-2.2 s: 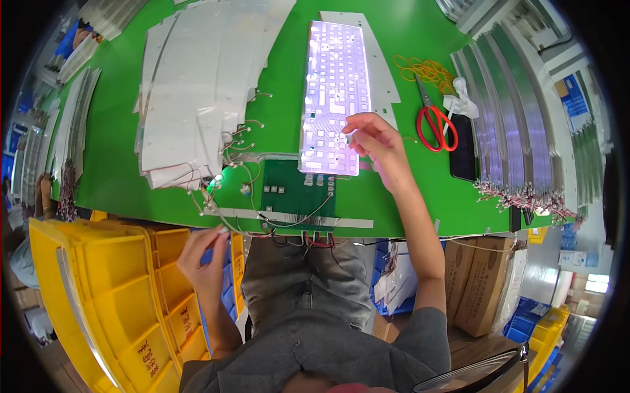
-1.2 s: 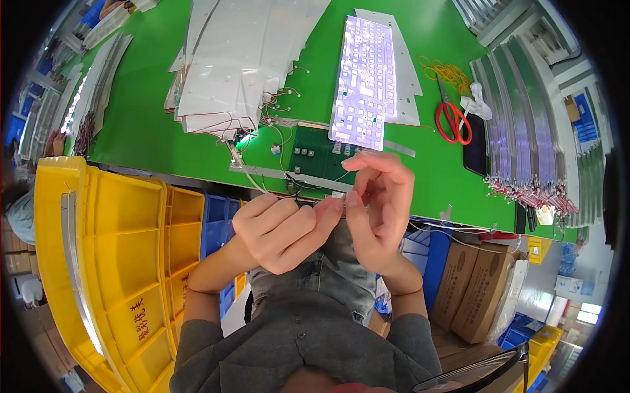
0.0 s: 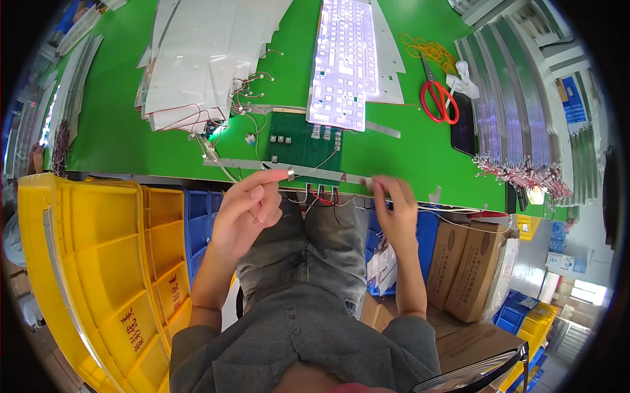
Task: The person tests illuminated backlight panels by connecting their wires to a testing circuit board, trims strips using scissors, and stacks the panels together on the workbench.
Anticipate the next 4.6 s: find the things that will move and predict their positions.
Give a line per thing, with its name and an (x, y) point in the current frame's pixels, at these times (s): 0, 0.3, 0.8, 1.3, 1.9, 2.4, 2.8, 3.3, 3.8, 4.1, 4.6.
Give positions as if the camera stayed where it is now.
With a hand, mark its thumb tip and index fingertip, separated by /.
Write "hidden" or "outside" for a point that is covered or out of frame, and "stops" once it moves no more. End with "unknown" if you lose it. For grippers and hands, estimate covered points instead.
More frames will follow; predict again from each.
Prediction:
keyboard backlight panel with wire: (344, 59) (344, 59) (344, 59) (344, 59) (344, 59) (344, 59) (343, 59) (355, 20) (378, 4) outside outside
small piece of tape: (291, 175) (318, 182) (334, 196) (327, 199) (322, 198) (309, 170) (299, 131) (284, 70) (266, 3) outside outside
left hand: (257, 190)/(286, 171) (281, 189)/(314, 177) (299, 196)/(306, 182) (318, 206)/(319, 200) (314, 205)/(314, 198) (307, 169)/(304, 168) (317, 93)/(299, 60) (319, 72)/(299, 37) (262, 19)/(260, 13) outside outside
right hand: (378, 187)/(378, 181) (360, 206)/(362, 198) (332, 205)/(336, 203) (326, 207)/(330, 203) (323, 207)/(327, 201) (333, 198)/(336, 168) (434, 379)/(438, 364) (433, 71)/(449, 60) (386, 62)/(382, 51) (389, 70)/(387, 56) (389, 74)/(387, 62)

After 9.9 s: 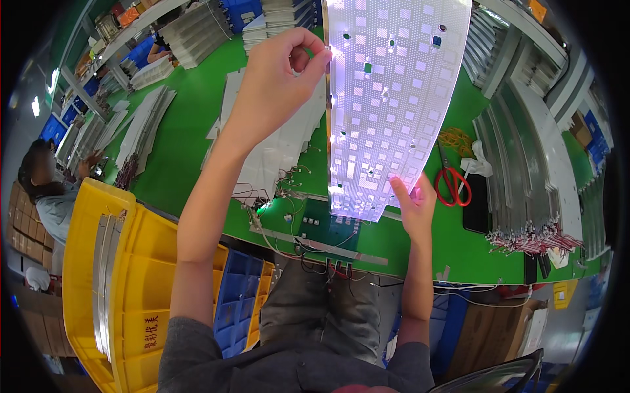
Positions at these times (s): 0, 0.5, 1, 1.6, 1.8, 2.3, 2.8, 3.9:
keyboard backlight panel with wire: (386, 96) (386, 96) (385, 95) (383, 96) (385, 97) (385, 103) (405, 101) (382, 151)
left hand: (326, 57)/(319, 59) (326, 58)/(319, 58) (326, 59)/(318, 59) (326, 57)/(317, 56) (325, 58)/(316, 59) (299, 58)/(295, 61) (341, 66)/(343, 68) (302, 216)/(302, 204)
right hand: (391, 180)/(394, 166) (391, 180)/(394, 167) (392, 180)/(394, 167) (389, 182)/(393, 167) (390, 182)/(393, 167) (391, 182)/(392, 169) (397, 175)/(400, 164) (375, 189)/(384, 181)

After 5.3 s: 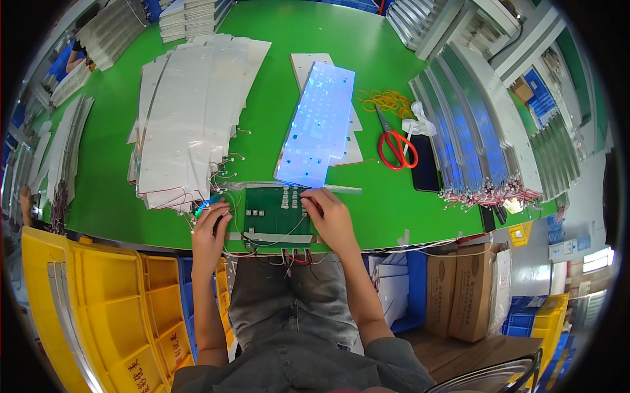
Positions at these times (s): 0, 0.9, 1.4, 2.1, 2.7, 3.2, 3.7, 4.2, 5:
keyboard backlight panel with wire: (319, 123) (319, 123) (325, 110) (326, 72) (326, 71) (326, 82) (322, 127) (300, 112) (171, 123)
keyboard backlight panel with wire: (303, 74) (303, 74) (303, 74) (303, 74) (303, 74) (303, 74) (303, 74) (303, 74) (313, 110)
left hand: (227, 217)/(225, 210) (276, 164)/(273, 152) (292, 156)/(292, 158) outside outside (289, 85)/(286, 92) (286, 174)/(290, 161) (260, 158)/(264, 144) (213, 234)/(216, 228)

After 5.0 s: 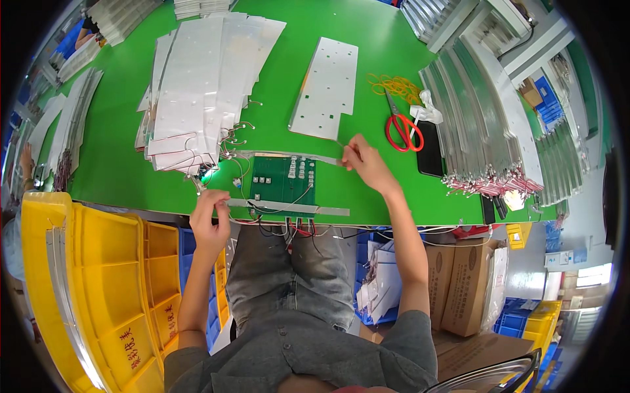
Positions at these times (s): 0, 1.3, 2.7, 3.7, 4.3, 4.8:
keyboard backlight panel with wire: (327, 88) (320, 104) (319, 102) (319, 103) (334, 102) (321, 93)
left hand: (220, 199)/(225, 193) (244, 190)/(243, 176) (244, 193)/(239, 182) (245, 191)/(239, 177) (290, 111)/(280, 101) (293, 118)/(294, 121)
right hand: (347, 151)/(350, 151) (324, 162)/(316, 173) (315, 173)/(324, 173) (316, 172)/(324, 173) (340, 150)/(348, 138) (344, 109)/(351, 97)

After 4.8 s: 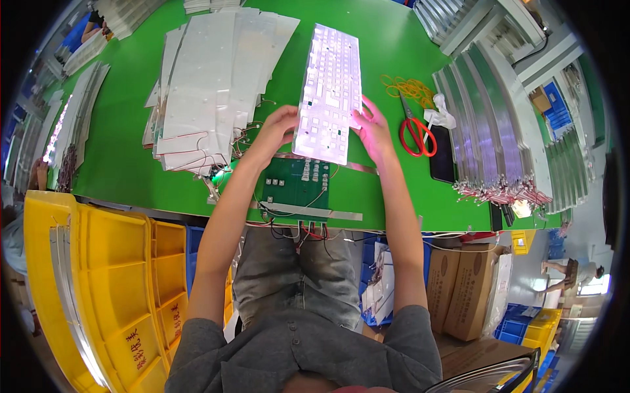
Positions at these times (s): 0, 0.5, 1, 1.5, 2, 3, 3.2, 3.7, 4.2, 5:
keyboard backlight panel with wire: (331, 92) (335, 97) (333, 95) (322, 91) (316, 98) (297, 84) (288, 85) (278, 87) (272, 88) (404, 29)
left hand: (303, 119)/(304, 122) (301, 120)/(300, 142) (298, 151)/(288, 167) (283, 96)/(287, 103) (273, 87)/(268, 111) (248, 40)/(245, 59) (228, 18)/(240, 29) (217, 4)/(225, 41) outside/(201, 13) (144, 69)/(144, 70)
right hand: (355, 110)/(361, 98) (359, 114)/(363, 99) (358, 115)/(363, 99) (352, 118)/(360, 94) (347, 124)/(355, 95) (333, 135)/(338, 103) (331, 136)/(336, 105) (326, 139)/(329, 110) (327, 142)/(327, 113) (384, 94)/(388, 70)

